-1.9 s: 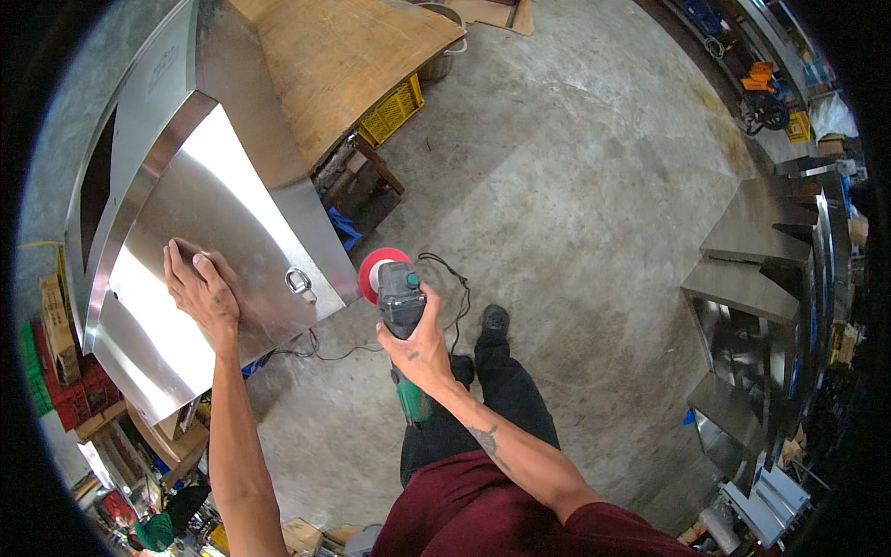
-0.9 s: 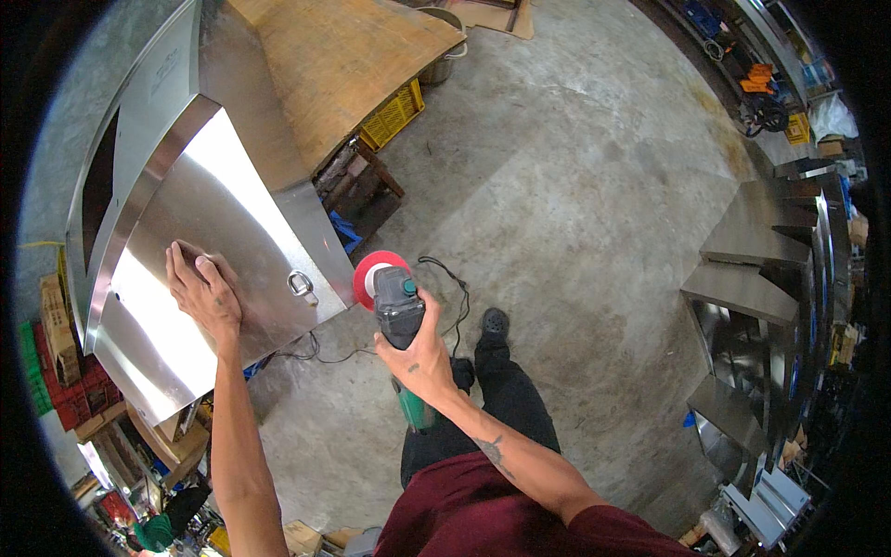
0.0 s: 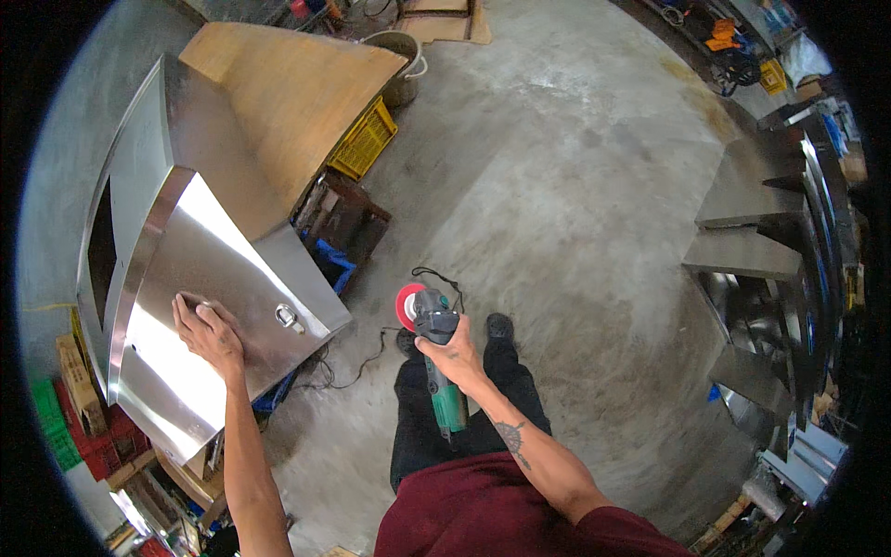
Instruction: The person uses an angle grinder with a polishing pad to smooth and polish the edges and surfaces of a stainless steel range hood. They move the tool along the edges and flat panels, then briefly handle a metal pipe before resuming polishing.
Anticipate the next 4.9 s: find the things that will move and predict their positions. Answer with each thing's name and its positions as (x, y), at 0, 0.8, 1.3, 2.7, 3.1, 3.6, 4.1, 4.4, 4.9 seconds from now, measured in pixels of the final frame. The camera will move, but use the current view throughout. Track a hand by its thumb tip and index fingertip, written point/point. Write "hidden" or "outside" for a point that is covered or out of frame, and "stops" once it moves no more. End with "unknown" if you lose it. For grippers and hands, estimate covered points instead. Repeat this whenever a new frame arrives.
green angle grinder with red polishing pad: (439, 348) (426, 402) (411, 426) (349, 354) (350, 352) (352, 349) (365, 339) stops
left hand: (200, 309)/(178, 296) (349, 339)/(341, 327) (186, 190)/(165, 154) (178, 156)/(175, 122) stops
right hand: (418, 340)/(449, 317) (428, 383)/(451, 381) (415, 413)/(432, 406) (337, 335)/(385, 341) (336, 335)/(381, 338) (341, 330)/(391, 336) (358, 319)/(403, 327) stops

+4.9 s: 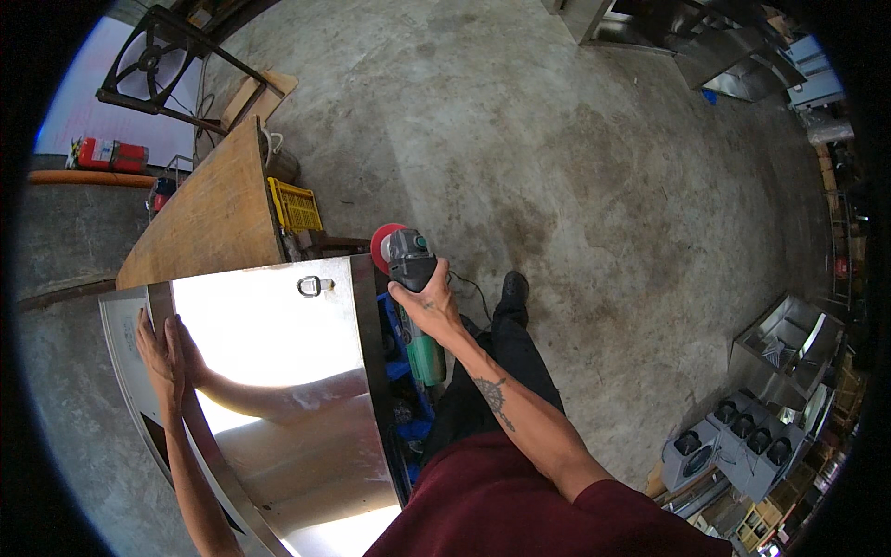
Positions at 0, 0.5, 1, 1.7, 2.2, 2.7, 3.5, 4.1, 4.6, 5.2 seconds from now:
right hand: (391, 286)/(435, 259) (390, 284)/(431, 259) (387, 288)/(427, 265) (378, 296)/(421, 267) (377, 299)/(420, 267) (378, 298)/(420, 268) (394, 287)/(432, 267) (389, 291)/(428, 266) (390, 290)/(432, 263) (386, 298)/(425, 270)

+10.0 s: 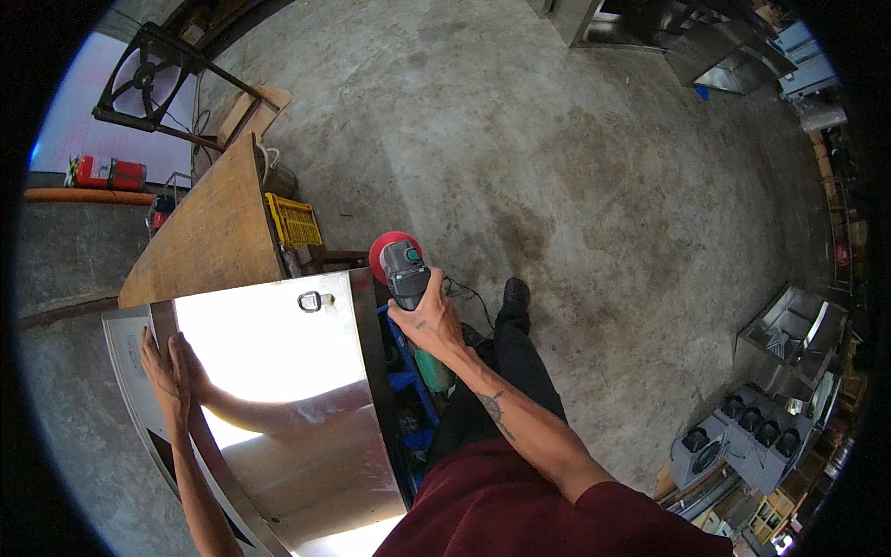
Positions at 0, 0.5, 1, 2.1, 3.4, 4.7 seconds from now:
green angle grinder with red polishing pad: (414, 306) (409, 310) (429, 301) (532, 238) (439, 297) (431, 305)
left hand: (169, 342)/(147, 328) (169, 342)/(148, 328) (168, 341)/(147, 327) (383, 310)/(372, 291) (197, 407)/(170, 398) (199, 403)/(177, 393)
right hand: (391, 305)/(426, 271) (387, 312)/(421, 271) (404, 297)/(447, 263) (511, 226)/(539, 209) (408, 317)/(424, 232) (400, 325)/(412, 237)

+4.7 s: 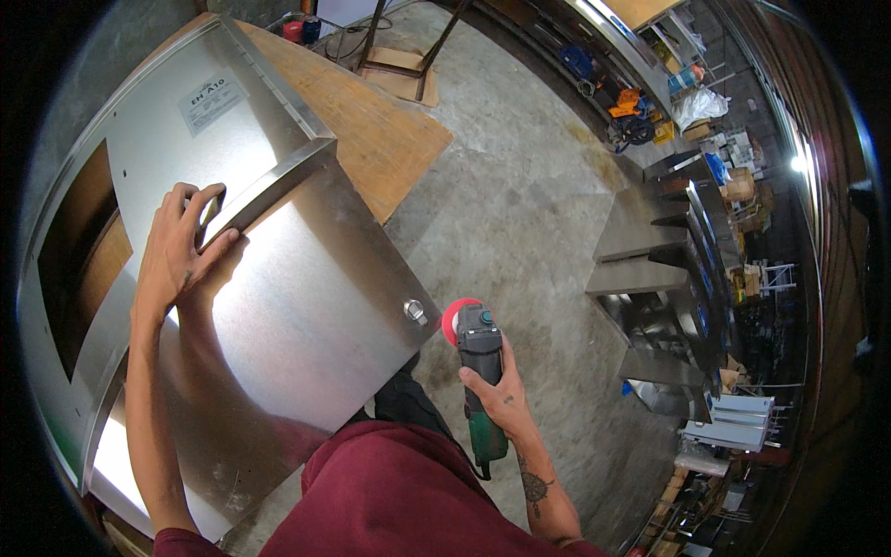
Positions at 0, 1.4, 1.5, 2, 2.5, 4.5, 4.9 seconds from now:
green angle grinder with red polishing pad: (482, 376) (481, 375) (481, 374) (480, 372) (471, 360) (470, 359) (472, 350)
right hand: (464, 372)/(496, 334) (461, 374)/(505, 333) (461, 374)/(504, 333) (459, 372)/(504, 330) (449, 362)/(495, 316) (449, 356)/(497, 311) (449, 348)/(498, 301)

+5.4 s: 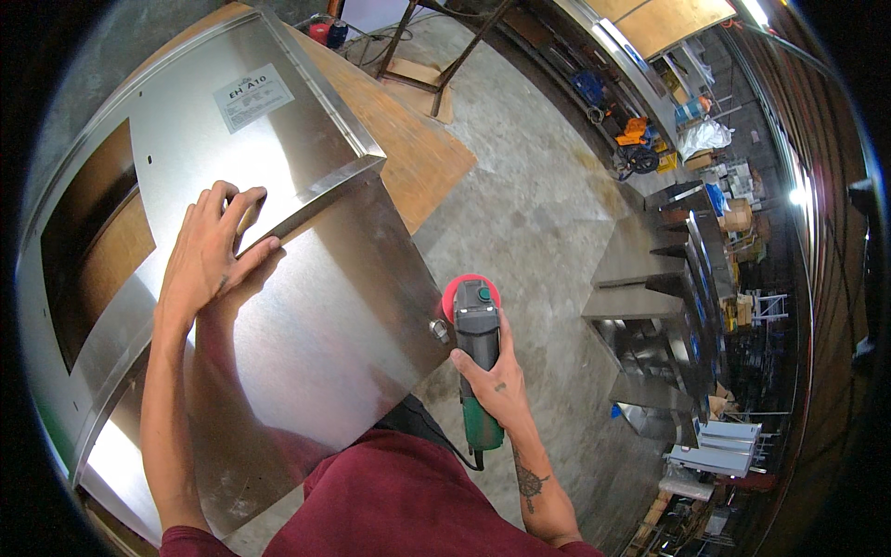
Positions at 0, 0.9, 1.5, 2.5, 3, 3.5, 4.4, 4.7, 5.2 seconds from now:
green angle grinder with red polishing pad: (479, 358) (479, 343) (477, 336) (476, 319) (472, 302) (463, 283) (466, 280) (476, 294) (473, 289)
left hand: (269, 244)/(256, 198) (276, 249)/(261, 203) (279, 255)/(262, 207) (282, 262)/(266, 210) (285, 264)/(266, 213) (288, 266)/(268, 214) (295, 271)/(272, 219) stops
right hand: (456, 354)/(502, 315) (456, 341)/(505, 293) (455, 334)/(504, 282) (451, 315)/(503, 259) (445, 300)/(498, 240) (432, 278)/(488, 218) (438, 271)/(491, 210) (452, 288)/(503, 230) (449, 273)/(489, 224)

